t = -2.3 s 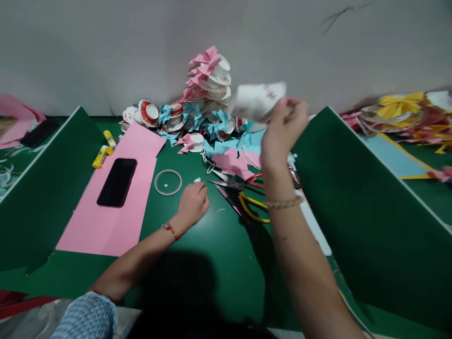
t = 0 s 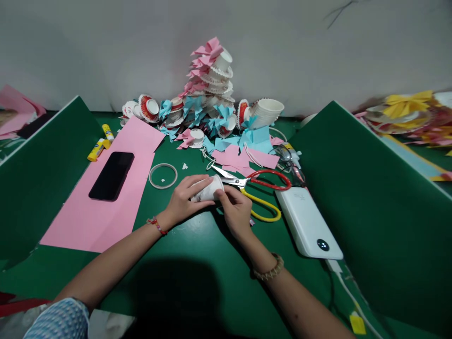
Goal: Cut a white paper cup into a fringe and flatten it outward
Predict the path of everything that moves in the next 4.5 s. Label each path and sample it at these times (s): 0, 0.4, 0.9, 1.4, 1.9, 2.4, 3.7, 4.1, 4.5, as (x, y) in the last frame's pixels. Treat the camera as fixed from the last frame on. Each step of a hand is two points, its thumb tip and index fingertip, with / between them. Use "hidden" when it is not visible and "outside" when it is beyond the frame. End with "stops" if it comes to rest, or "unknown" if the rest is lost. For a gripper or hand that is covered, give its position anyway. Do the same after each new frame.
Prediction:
white printed paper cup: (209, 190) (209, 191) (206, 192) (207, 191) (204, 193) (207, 196) (196, 192) stops
left hand: (213, 205)/(215, 179) (214, 203)/(215, 179) (215, 205)/(214, 183) (213, 202)/(213, 185) (214, 206)/(213, 186) (210, 194)/(213, 192) (201, 183)/(198, 186) stops
right hand: (218, 189)/(214, 195) (218, 188)/(216, 193) (217, 190)/(215, 194) (214, 194)/(211, 194) (210, 201)/(198, 197) (211, 192)/(210, 201) (209, 192)/(211, 199) (210, 193)/(212, 196) (208, 195)/(216, 202)

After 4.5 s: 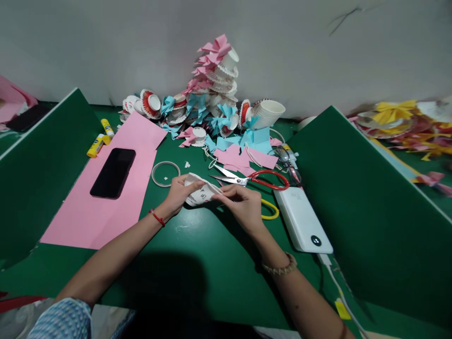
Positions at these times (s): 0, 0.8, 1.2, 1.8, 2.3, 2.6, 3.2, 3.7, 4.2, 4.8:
white printed paper cup: (201, 191) (201, 191) (200, 191) (199, 190) (202, 192) (204, 196) (200, 199) (176, 166) (168, 158) (178, 163)
scissors with red and yellow handles: (249, 184) (249, 184) (249, 184) (249, 184) (249, 184) (249, 184) (249, 184) (249, 184) (244, 183) (282, 171)
pink and black pen: (250, 217) (250, 217) (250, 217) (250, 217) (250, 217) (250, 217) (250, 217) (228, 200) (207, 178) (207, 178)
left hand: (206, 182)/(201, 184) (207, 183)/(201, 185) (206, 183)/(200, 185) (206, 182)/(199, 185) (211, 197)/(205, 193) (213, 199)/(205, 199) (211, 207)/(204, 203) (181, 160)/(175, 157) (172, 151)/(166, 147) (183, 157)/(175, 151)
right hand: (213, 194)/(220, 201) (214, 194)/(221, 199) (213, 192)/(223, 200) (212, 194)/(215, 195) (214, 192)/(217, 199) (214, 193)/(214, 201) (205, 186)/(204, 199) (234, 209)/(232, 211) (244, 188)/(238, 174) (265, 174)/(265, 160)

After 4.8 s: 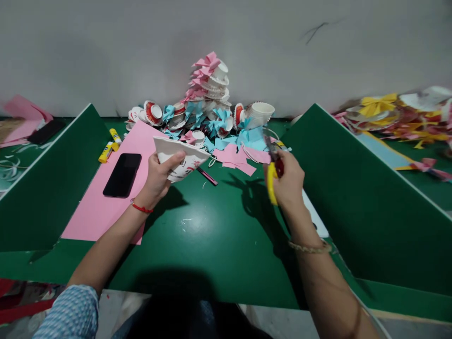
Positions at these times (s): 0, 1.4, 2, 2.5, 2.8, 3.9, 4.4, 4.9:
white printed paper cup: (181, 159) (187, 174) stops
scissors with red and yellow handles: (273, 164) (236, 193) (232, 193) stops
left hand: (185, 153)/(178, 150) (195, 174)/(188, 168) (196, 174)/(188, 170) (196, 173)/(188, 168) (195, 174)/(187, 169) stops
right hand: (260, 167)/(259, 156) (221, 200)/(227, 191) (216, 204)/(224, 193) (216, 205)/(224, 192) (214, 207)/(221, 193) (217, 208)/(222, 196) (217, 208)/(221, 195) (218, 205)/(222, 196)

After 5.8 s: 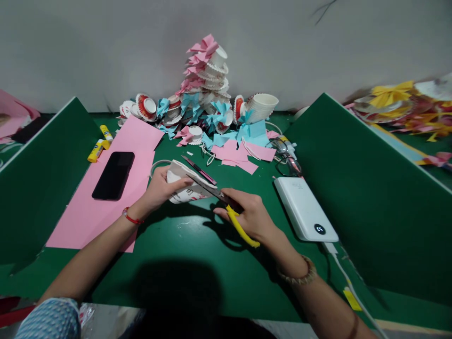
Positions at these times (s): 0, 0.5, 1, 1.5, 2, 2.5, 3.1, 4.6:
white printed paper cup: (187, 185) (193, 191) (193, 191) (197, 195) (196, 195) (197, 200) (198, 201) (201, 205)
left hand: (194, 181)/(187, 180) (197, 188)/(194, 184) (199, 188)/(193, 185) (198, 184)/(196, 186) (198, 183)/(197, 187) (200, 189)/(201, 190) (202, 192)/(202, 193) (210, 195)/(207, 199)

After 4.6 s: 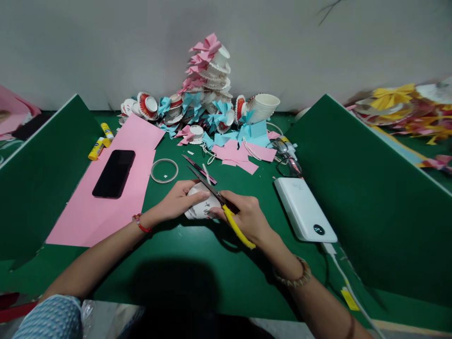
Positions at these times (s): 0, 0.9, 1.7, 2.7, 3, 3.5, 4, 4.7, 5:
white printed paper cup: (201, 203) (194, 182) (196, 188) (204, 199) (205, 191) (201, 192) (198, 194) (200, 194) (201, 186)
scissors with red and yellow handles: (222, 202) (244, 177) stops
left hand: (210, 194)/(207, 198) (203, 193)/(195, 170) (204, 197)/(196, 185) (201, 200)/(207, 189) (208, 205)/(206, 182) (207, 202)/(206, 186) (207, 203)/(210, 190) (207, 204)/(211, 189) (205, 197)/(202, 177)
right hand: (209, 210)/(215, 203) (229, 181)/(226, 175) (210, 189)/(207, 197) (217, 190)/(213, 195) (226, 187)/(214, 187) (211, 191)/(208, 193) (208, 197)/(202, 197) (205, 198)/(201, 201) (216, 185)/(215, 187)

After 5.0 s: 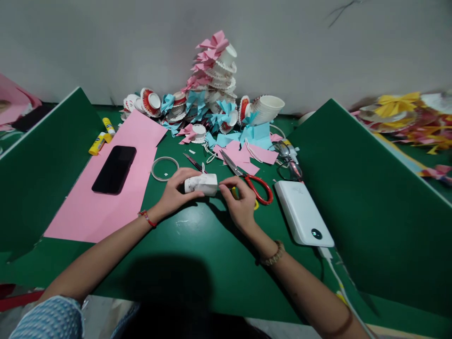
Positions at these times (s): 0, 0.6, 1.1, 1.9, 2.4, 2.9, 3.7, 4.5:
white printed paper cup: (201, 186) (201, 186) (183, 186) (175, 164) (175, 143) (179, 146) stops
scissors with red and yellow handles: (244, 178) (244, 178) (238, 176) (233, 198) (212, 189) (209, 185) (208, 192) (207, 197)
left hand: (205, 196)/(203, 176) (200, 187)/(195, 170) (184, 173)/(189, 172) (169, 142)/(170, 138) (159, 106)/(167, 113) (170, 111)/(177, 117) stops
right hand: (217, 185)/(216, 187) (209, 186)/(208, 191) (227, 191)/(228, 190) (228, 216)/(220, 191) (212, 208)/(195, 197) (217, 213)/(197, 198) (214, 216)/(200, 201) (211, 218)/(202, 208)

